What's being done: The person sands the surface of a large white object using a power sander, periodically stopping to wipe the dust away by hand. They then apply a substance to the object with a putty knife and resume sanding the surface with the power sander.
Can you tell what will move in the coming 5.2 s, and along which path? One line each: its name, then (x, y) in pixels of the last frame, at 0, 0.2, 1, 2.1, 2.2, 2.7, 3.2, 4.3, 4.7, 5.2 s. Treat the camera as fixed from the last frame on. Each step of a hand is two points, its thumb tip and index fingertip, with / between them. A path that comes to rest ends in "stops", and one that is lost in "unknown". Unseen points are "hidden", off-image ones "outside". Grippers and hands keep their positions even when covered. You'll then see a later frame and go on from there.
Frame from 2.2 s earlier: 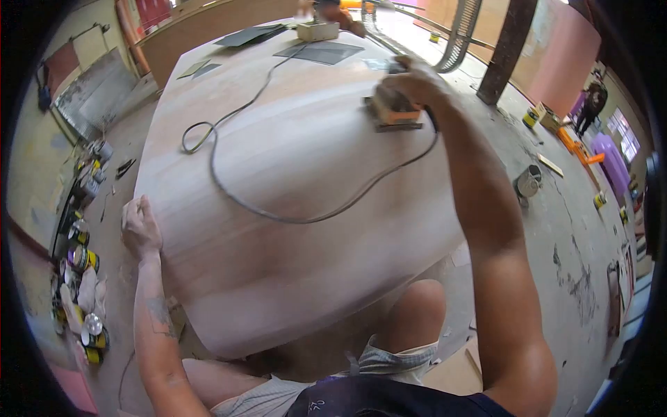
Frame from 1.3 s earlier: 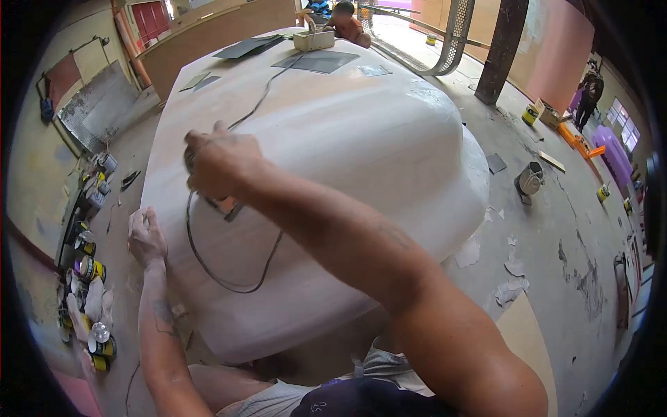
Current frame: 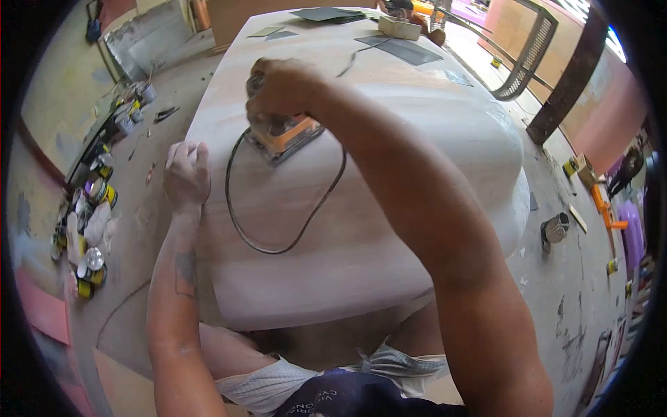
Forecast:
orange and grey corded power sander: (279, 125) (313, 119) (285, 130) (307, 127) (292, 130) (266, 137) (354, 124) (250, 136) (299, 125) (417, 121)
right hand: (259, 117)/(261, 80) (299, 110)/(291, 72) (276, 125)/(256, 97) (305, 118)/(278, 95) (288, 122)/(264, 99) (259, 131)/(236, 107) (355, 113)/(331, 85) (240, 129)/(219, 106) (293, 113)/(273, 90) (421, 104)/(409, 78)

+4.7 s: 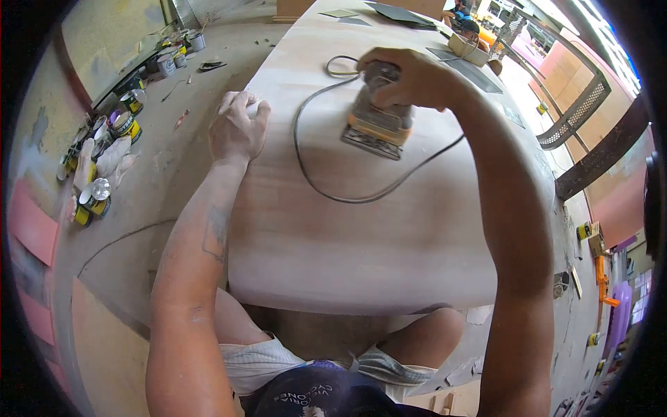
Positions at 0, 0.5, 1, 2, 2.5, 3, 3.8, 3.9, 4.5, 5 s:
orange and grey corded power sander: (379, 115) (482, 147) (513, 166) (455, 158) (457, 167) (491, 176) (381, 142) (348, 141) (448, 155) (356, 140)
left hand: (262, 102)/(252, 100) (263, 101)/(253, 100) (262, 102)/(253, 101) (262, 91)/(250, 94) (345, 112)/(323, 89) (260, 101)/(252, 84) unknown
right hand: (379, 101)/(362, 71) (492, 134)/(485, 105) (522, 150)/(526, 132) (451, 157)/(469, 118) (449, 172)/(471, 128) (498, 173)/(517, 142) (383, 136)/(391, 90) (354, 139)/(354, 90) (453, 151)/(462, 108) (357, 141)/(352, 89)

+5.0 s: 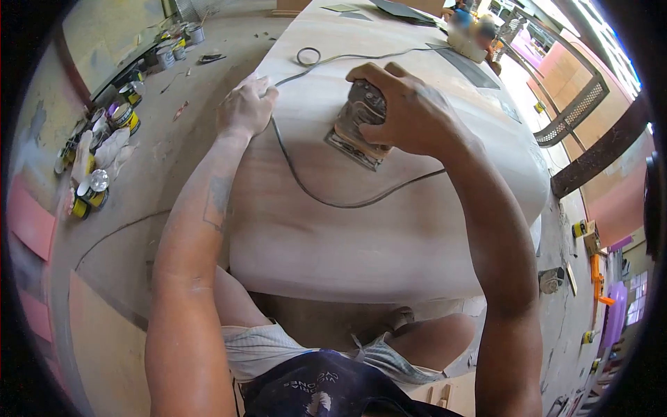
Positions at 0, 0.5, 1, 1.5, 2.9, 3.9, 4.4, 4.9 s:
orange and grey corded power sander: (361, 125) (315, 123) (426, 141) (492, 163) (344, 126) (510, 163) (476, 148) (389, 127)
right hand: (361, 126)/(357, 78) (319, 124)/(298, 79) (436, 143)/(432, 97) (505, 168)/(510, 131) (339, 131)/(331, 85) (516, 163)/(529, 135) (477, 147)/(491, 114) (386, 127)/(394, 83)

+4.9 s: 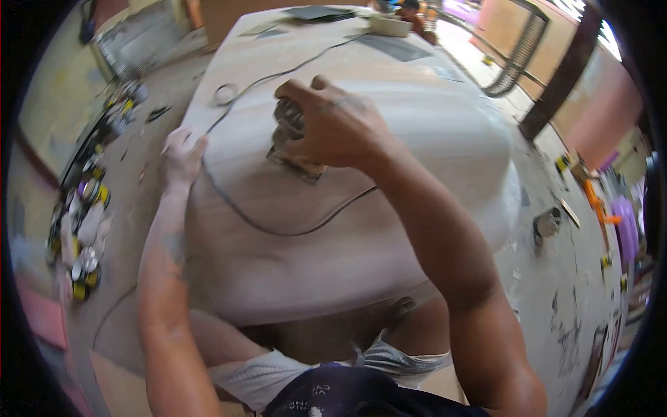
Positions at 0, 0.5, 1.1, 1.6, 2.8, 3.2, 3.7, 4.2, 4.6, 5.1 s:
orange and grey corded power sander: (295, 141) (225, 164) (349, 134) (452, 133) (286, 127) (303, 153) (179, 182) (164, 190) (217, 172) (150, 184)
left hand: (205, 139)/(189, 131) (203, 138)/(188, 133) (202, 137)/(189, 131) (204, 134)/(188, 133) (405, 218)/(403, 179) (262, 275)/(245, 257) (229, 250)/(209, 237) stops
right hand: (290, 143)/(289, 96) (222, 169)/(209, 124) (354, 134)/(351, 86) (460, 126)/(468, 96) (300, 135)/(277, 85) (313, 152)/(289, 106) (178, 186)/(161, 149) (166, 188)/(140, 162) (222, 174)/(199, 138) (148, 184)/(123, 157)

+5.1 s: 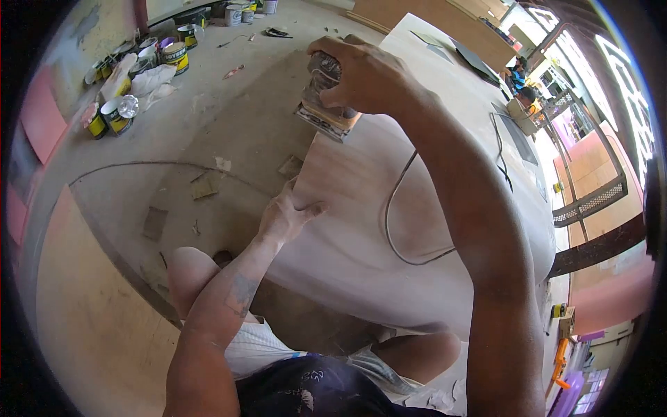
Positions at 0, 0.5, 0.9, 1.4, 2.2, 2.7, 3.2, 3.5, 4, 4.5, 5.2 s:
orange and grey corded power sander: (328, 99) (455, 168) (472, 179) (364, 116) (460, 177) (490, 192) (369, 114) (336, 101) (470, 181) (498, 198) (344, 91)
right hand: (328, 97)/(317, 51) (464, 169)/(468, 125) (482, 184)/(490, 143) (370, 116)/(364, 68) (468, 182)/(474, 137) (503, 199)/(511, 160) (377, 114)/(372, 67) (343, 98)/(333, 51) (479, 188)/(483, 142) (508, 202)/(515, 165) (348, 87)/(338, 45)

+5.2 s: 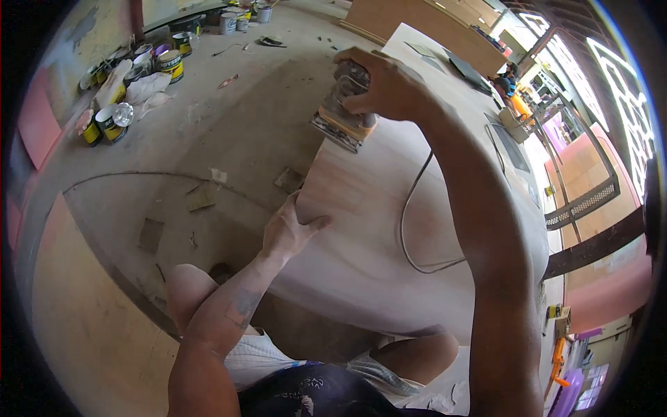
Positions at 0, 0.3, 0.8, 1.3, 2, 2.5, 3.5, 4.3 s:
orange and grey corded power sander: (346, 108) (351, 113) (484, 186) (476, 176) (339, 96) (476, 169) (377, 113) (498, 199)
left hand: (332, 219)/(304, 194) (332, 220)/(304, 194) (331, 219)/(302, 196) (330, 218)/(302, 192) (331, 220)/(302, 194) (329, 219)/(302, 194) (336, 221)/(304, 193) (303, 208)/(282, 179)
right hand: (350, 104)/(341, 61) (357, 109)/(349, 69) (492, 188)/(496, 150) (484, 175)/(487, 137) (339, 88)/(332, 52) (483, 166)/(484, 131) (365, 108)/(369, 67) (498, 193)/(505, 164)

